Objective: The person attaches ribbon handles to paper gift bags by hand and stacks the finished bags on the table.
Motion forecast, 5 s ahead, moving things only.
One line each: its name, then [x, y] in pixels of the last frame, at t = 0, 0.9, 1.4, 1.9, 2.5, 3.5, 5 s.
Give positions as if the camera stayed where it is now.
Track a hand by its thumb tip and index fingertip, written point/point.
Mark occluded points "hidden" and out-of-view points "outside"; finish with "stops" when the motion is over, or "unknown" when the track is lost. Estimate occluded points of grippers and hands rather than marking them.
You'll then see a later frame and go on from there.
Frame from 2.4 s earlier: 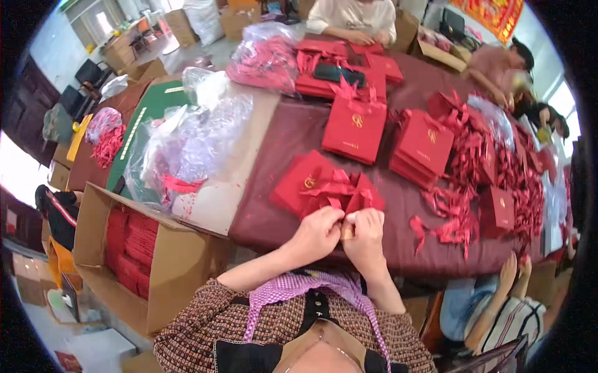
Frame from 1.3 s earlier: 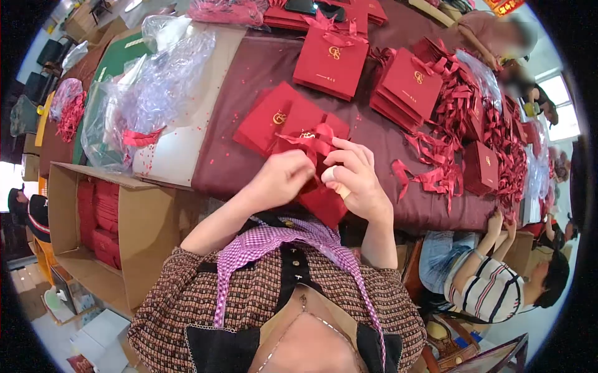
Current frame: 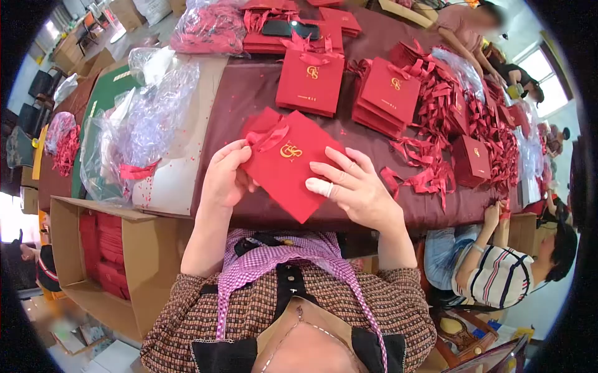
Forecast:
red paper gift bag with gold logo: [294, 164] [311, 81] stops
red paper gift bag with gold logo: [262, 125] [262, 125] [262, 125] [304, 161] [306, 176] [310, 179] [313, 197]
red satin ribbon: [390, 179] [394, 178] [396, 178] [389, 183] [367, 177] [366, 180] [318, 169]
left hand: [246, 146]/[257, 142] [288, 151]/[271, 139] [287, 150]/[276, 139] [284, 145]/[277, 136] [287, 154]/[285, 145] [293, 161]/[292, 149] [262, 142]/[269, 142]
right hand: [334, 195]/[312, 181] [355, 124]/[354, 111] [401, 198]/[394, 189] [389, 181]/[393, 178] [319, 159]/[321, 151] [311, 160]/[316, 160] [331, 168]/[327, 167]

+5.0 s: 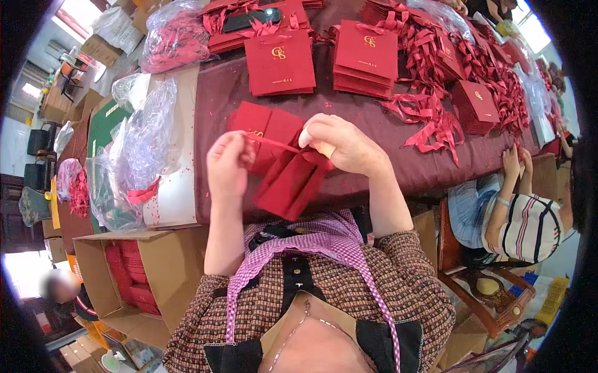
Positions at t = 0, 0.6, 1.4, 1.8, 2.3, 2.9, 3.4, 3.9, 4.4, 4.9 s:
red paper gift bag with gold logo: [293, 180] [305, 170] [291, 153] [293, 151] [296, 147] [296, 140] [298, 138] [304, 139] [312, 144] [310, 182]
red satin ribbon: [294, 149] [306, 148] [304, 125] [306, 124] [305, 130] [286, 130] [288, 130] [294, 137] [298, 138] [292, 155]
left hand: [238, 137]/[245, 135] [277, 167]/[272, 163] [261, 149]/[259, 152] [264, 150]/[262, 154] [268, 154]/[269, 149] [271, 163]/[276, 151] [271, 161]/[274, 149] [283, 172]/[285, 166] [287, 174]/[290, 168] [288, 181]/[291, 176]
right hand: [313, 145]/[307, 145] [312, 132]/[309, 104] [367, 140]/[356, 124] [380, 133]/[374, 119] [373, 137]/[365, 114] [289, 164]/[291, 158] [288, 169]/[291, 162] [296, 171]/[299, 170] [304, 181]/[310, 176] [309, 176]/[305, 169]

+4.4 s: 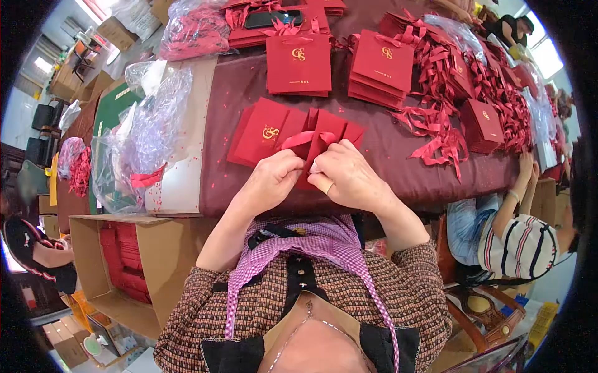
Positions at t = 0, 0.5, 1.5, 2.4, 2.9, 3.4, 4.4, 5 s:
red paper gift bag with gold logo: [325, 145] [320, 181] [341, 176] [320, 165] [314, 172] [316, 167] [323, 183] [331, 188]
red satin ribbon: [313, 137] [305, 153] [284, 145] [260, 143] [257, 148] [256, 147] [268, 151] [280, 149]
red satin ribbon: hidden hidden hidden [389, 136] [378, 150] [380, 153] [378, 152] [397, 162]
left hand: [298, 172]/[302, 166] [298, 179]/[302, 174] [305, 165]/[304, 158] [301, 153]/[300, 136] [302, 152]/[303, 143] [298, 149]/[300, 142] [303, 156]/[306, 145] [297, 158]/[303, 153]
right hand: [314, 180]/[320, 176] [320, 175]/[317, 168] [358, 129]/[354, 119] [343, 143]/[340, 136] [317, 155]/[315, 149] [316, 153]/[319, 146] [315, 154]/[320, 153] [328, 153]/[328, 139]

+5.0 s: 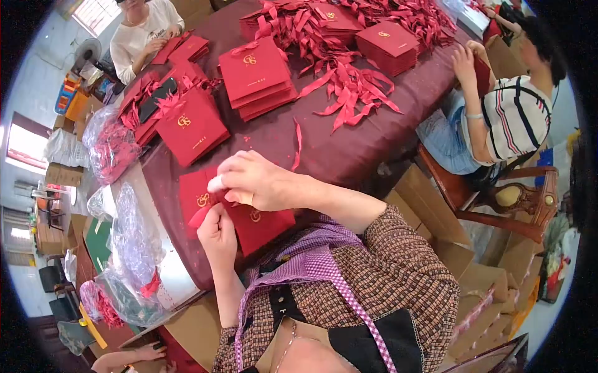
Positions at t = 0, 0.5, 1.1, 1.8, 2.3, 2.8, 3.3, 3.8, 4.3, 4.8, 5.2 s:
red paper gift bag with gold logo: [260, 219] [257, 221] [253, 208] [251, 203] [243, 195] [252, 193] stops
red satin ribbon: [198, 218] [199, 215] [217, 187] [218, 183] [208, 186] [215, 180] stops
red satin ribbon: [297, 159] [299, 165] [259, 189] [267, 178] [259, 166] [258, 168] [237, 182] [237, 179] [236, 179] [238, 177] [240, 173]
left hand: [222, 212]/[224, 205] [223, 210]/[226, 206] [206, 216]/[204, 213] [213, 206]/[214, 198] [218, 210]/[213, 207] [228, 207]/[218, 200] [224, 205]/[218, 201] [226, 206]/[225, 201] stops
right hand: [230, 198]/[221, 188] [229, 207]/[223, 205] [241, 175]/[236, 174] [296, 175]/[296, 172] [299, 165]/[291, 158] [298, 173]/[287, 168] [252, 208]/[249, 207] [244, 207]/[245, 204] [241, 208]/[242, 203] stops

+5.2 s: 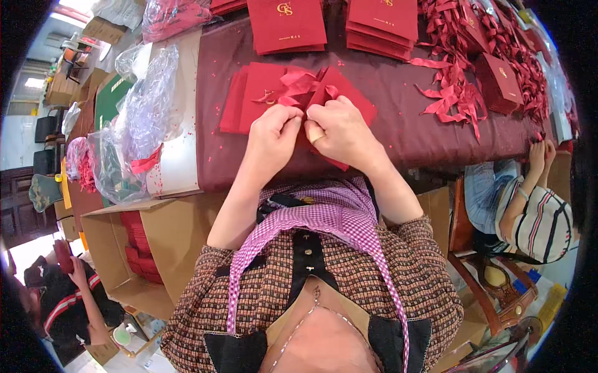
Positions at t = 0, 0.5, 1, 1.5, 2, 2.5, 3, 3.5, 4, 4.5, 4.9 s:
red paper gift bag with gold logo: [335, 117] [332, 115] [326, 150] [328, 147] [308, 88] outside outside [288, 8] [285, 16] [286, 22] [288, 21]
red satin ribbon: [296, 84] [293, 92] [303, 118] [304, 109] [264, 65] outside outside outside outside outside hidden
red satin ribbon: [332, 91] [331, 96] [319, 112] [313, 117] [273, 73] outside outside outside outside outside outside
left hand: [296, 119]/[298, 114] [301, 130]/[303, 124] [286, 122]/[288, 130] [299, 130]/[297, 104] [250, 100]/[243, 80] [225, 120]/[221, 106] [210, 108]/[209, 94] [291, 14]/outside [302, 36]/[300, 12] [273, 13]/[268, 2] [275, 60]/[278, 15]
right hand: [312, 122]/[319, 125] [320, 138]/[324, 128] [333, 138]/[328, 133] [330, 120]/[324, 113] [359, 76]/[352, 54] [279, 20]/[264, 2] outside [314, 20]/[315, 12] [305, 21]/[302, 10] [299, 33]/[295, 24] [299, 32]/[294, 23]

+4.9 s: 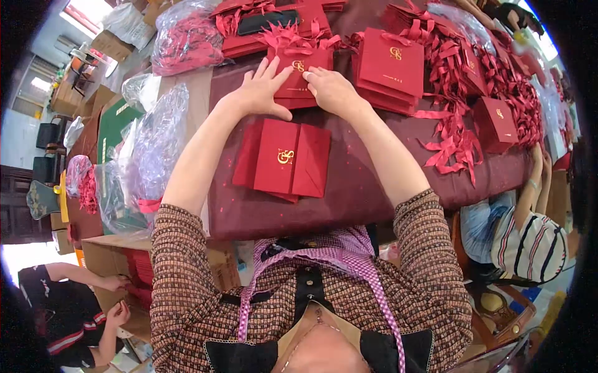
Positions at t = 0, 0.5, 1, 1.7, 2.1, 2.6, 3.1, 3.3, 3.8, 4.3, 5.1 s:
red paper gift bag with gold logo: [292, 159] [292, 159] [292, 159] [292, 159] [292, 159] [297, 158] [303, 164] [306, 168] [311, 177] [314, 179] [313, 183]
red satin ribbon: [299, 49] [299, 42] stops
red satin ribbon: hidden hidden [433, 146] [391, 162] [384, 157] [374, 155] [386, 165] [382, 167] [375, 170] [384, 176] [377, 172]
bunch of red satin ribbons: [451, 140] [451, 140] [459, 147] [441, 161] [432, 149] [433, 168] stops
left hand: [287, 115]/[292, 67] [277, 98]/[292, 67] [268, 124]/[260, 89] [286, 176]/[268, 154] [274, 163]/[263, 150] [277, 150]/[264, 137] [279, 149]/[271, 142] [283, 154]/[276, 142] [294, 161]/[292, 150] [298, 168]/[298, 162] [293, 168]/[289, 155]
right hand: [311, 85]/[306, 76] [316, 80]/[310, 68] [451, 128]/[460, 117] [426, 172]/[428, 158] [407, 176]/[408, 162] [372, 158]/[374, 148] [332, 154]/[331, 144] [317, 159]/[317, 147] [308, 167]/[319, 163] [311, 170]/[312, 162] [310, 165]/[315, 162]

